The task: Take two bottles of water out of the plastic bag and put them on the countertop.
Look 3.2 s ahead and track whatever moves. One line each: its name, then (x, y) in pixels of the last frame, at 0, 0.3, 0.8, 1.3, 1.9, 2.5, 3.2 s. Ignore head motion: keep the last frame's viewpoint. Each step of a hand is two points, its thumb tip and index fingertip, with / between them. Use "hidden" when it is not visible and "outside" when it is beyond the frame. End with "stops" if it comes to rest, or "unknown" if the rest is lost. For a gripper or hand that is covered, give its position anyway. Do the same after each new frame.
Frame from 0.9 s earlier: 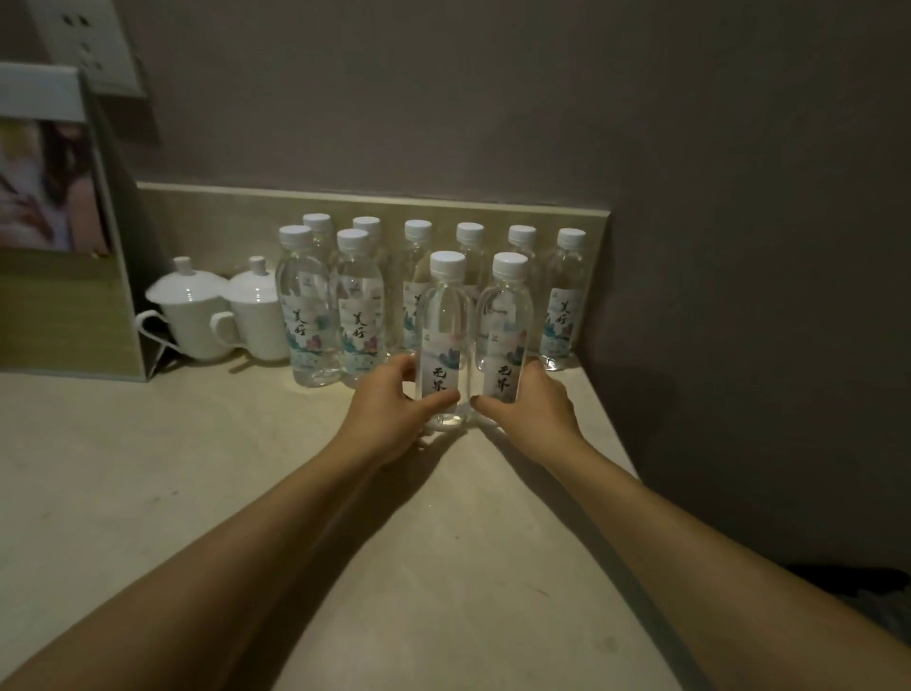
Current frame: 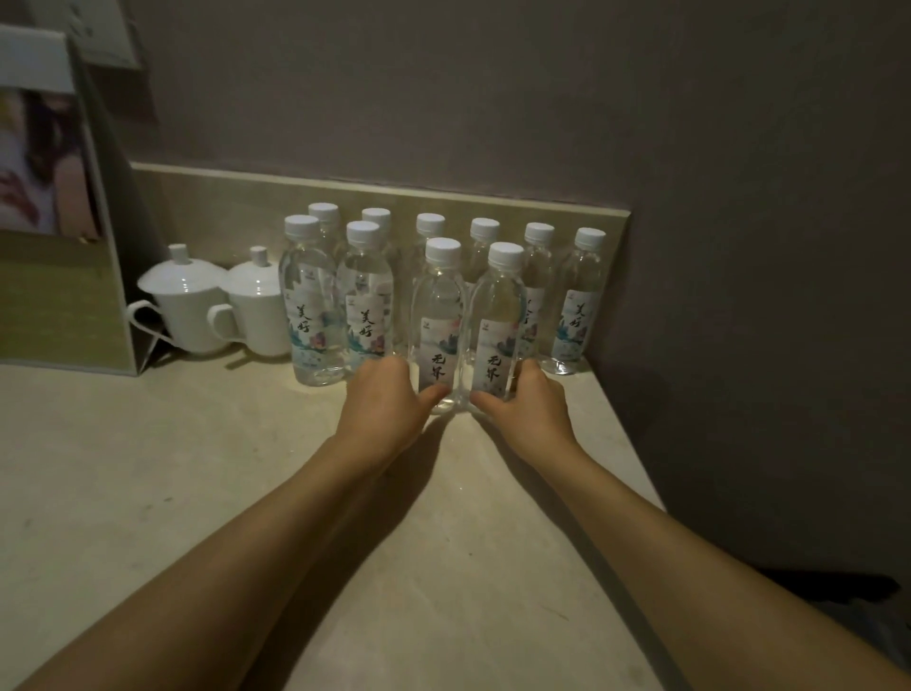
clear water bottle with white cap: (438, 328) (433, 321) (427, 312) stops
clear water bottle with white cap: (495, 328) (488, 321) (481, 314) stops
left hand: (445, 380)/(417, 390) (436, 370)/(413, 383) (429, 360)/(413, 367) (431, 359)/(409, 369) (431, 362)/(410, 373) (478, 355)/(471, 390) outside
right hand: (466, 390)/(498, 375) (461, 379)/(494, 365) (454, 371)/(489, 356) (456, 371)/(489, 355) (456, 369)/(490, 356) (512, 351)/(519, 352) outside

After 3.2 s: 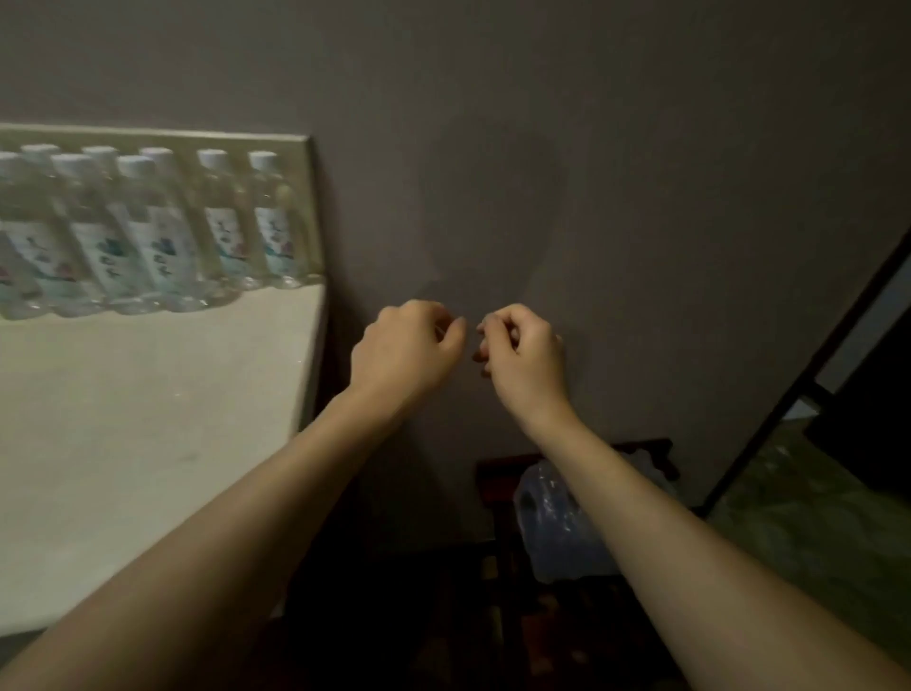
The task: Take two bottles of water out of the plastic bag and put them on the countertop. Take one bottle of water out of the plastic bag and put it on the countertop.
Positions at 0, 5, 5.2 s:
clear water bottle with white cap: hidden (425, 277) (362, 272)
left hand: (466, 311)/(460, 337) (421, 291)/(425, 283) (348, 288)/(352, 274)
right hand: (491, 313)/(480, 335) (447, 286)/(429, 280) (379, 276)/(368, 267)

